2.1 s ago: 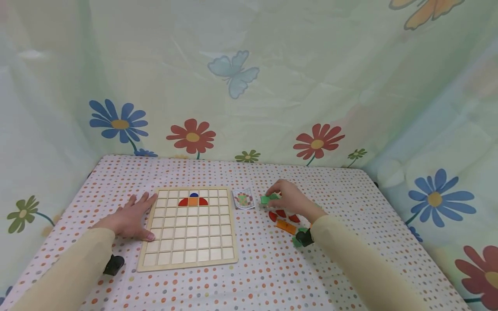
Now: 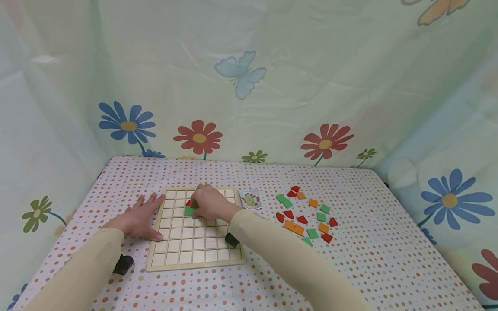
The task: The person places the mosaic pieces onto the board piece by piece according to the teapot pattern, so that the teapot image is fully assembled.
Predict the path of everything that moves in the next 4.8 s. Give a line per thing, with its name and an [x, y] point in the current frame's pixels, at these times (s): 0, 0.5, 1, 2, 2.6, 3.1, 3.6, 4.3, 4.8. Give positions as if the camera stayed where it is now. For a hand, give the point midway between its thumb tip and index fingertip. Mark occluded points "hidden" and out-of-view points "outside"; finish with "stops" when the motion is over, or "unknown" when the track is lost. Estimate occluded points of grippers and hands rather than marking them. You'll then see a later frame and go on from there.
green square tile: [281, 198] [281, 198] [281, 198] [281, 198] [279, 198] [274, 198] [274, 198] [249, 193] [217, 202]
right hand: [203, 212] [203, 208] [217, 201] [294, 193] [287, 199] [287, 199] [287, 200] [262, 195] [231, 204]

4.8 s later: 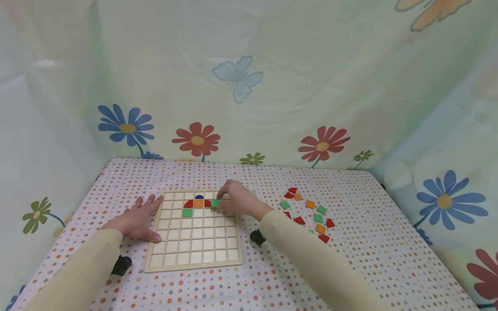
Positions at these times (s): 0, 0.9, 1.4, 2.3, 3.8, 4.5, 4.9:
green square tile: [215, 203] [197, 212] stops
green square tile: [285, 205] [285, 205] [285, 205] hidden [284, 204] [248, 195] [220, 203]
right hand: [228, 205] [212, 214] [212, 211] [266, 192] [297, 204] [260, 196] [234, 204]

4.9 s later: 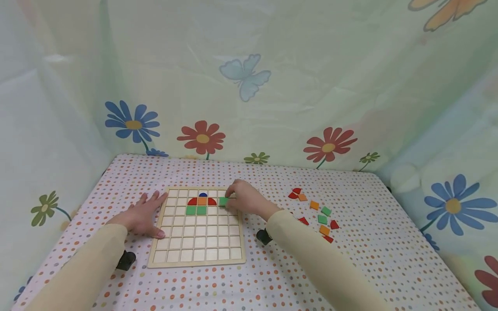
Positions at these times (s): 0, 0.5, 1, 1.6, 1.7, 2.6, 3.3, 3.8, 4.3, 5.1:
green square tile: [223, 201] [214, 209] stops
right hand: [237, 203] [227, 211] [225, 213] [228, 208] [230, 207] [303, 197] [337, 209] [345, 212] [344, 212] [338, 214]

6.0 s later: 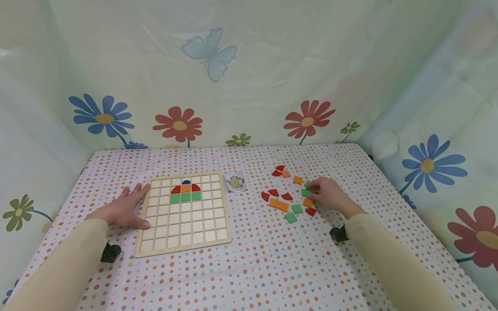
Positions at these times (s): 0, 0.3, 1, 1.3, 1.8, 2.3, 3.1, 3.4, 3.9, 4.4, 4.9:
green square tile: [306, 193] [306, 193] [272, 183] [239, 183] [195, 197] [188, 204] stops
right hand: [318, 193] [319, 193] [286, 185] [253, 184] [208, 198] [201, 205] [200, 205] [199, 204] [204, 199] [259, 183] [304, 183]

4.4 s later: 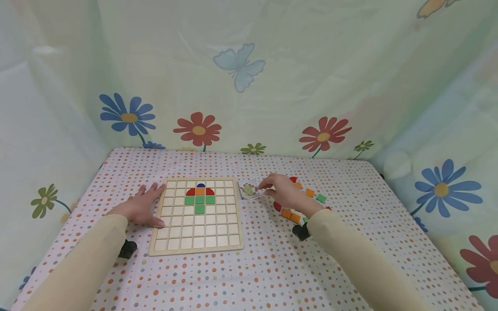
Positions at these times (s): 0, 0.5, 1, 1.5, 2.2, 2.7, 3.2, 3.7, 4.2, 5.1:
orange square tile: [320, 216] [320, 216] [319, 214] [314, 212] [314, 211] [277, 197] [219, 199] [195, 207] [189, 209] [188, 210]
right hand: [273, 192] [317, 196] [329, 214] [324, 214] [327, 212] [290, 199] [232, 200] [209, 208] [203, 212] [202, 211]

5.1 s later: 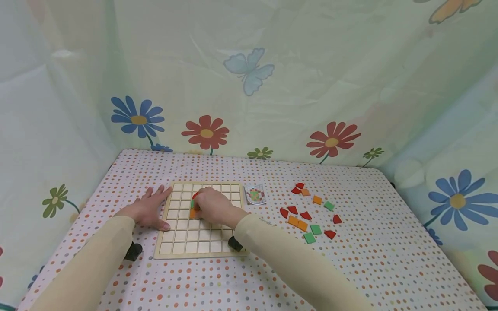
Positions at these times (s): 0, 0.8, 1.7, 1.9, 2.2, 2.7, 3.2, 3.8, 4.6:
orange square tile: [317, 200] [317, 200] [317, 200] [317, 200] [317, 201] [307, 199] [269, 204] [233, 211] [217, 214]
right hand: [208, 215] [282, 194] [328, 200] [330, 202] [331, 203] [319, 201] [281, 205] [245, 213] [229, 216]

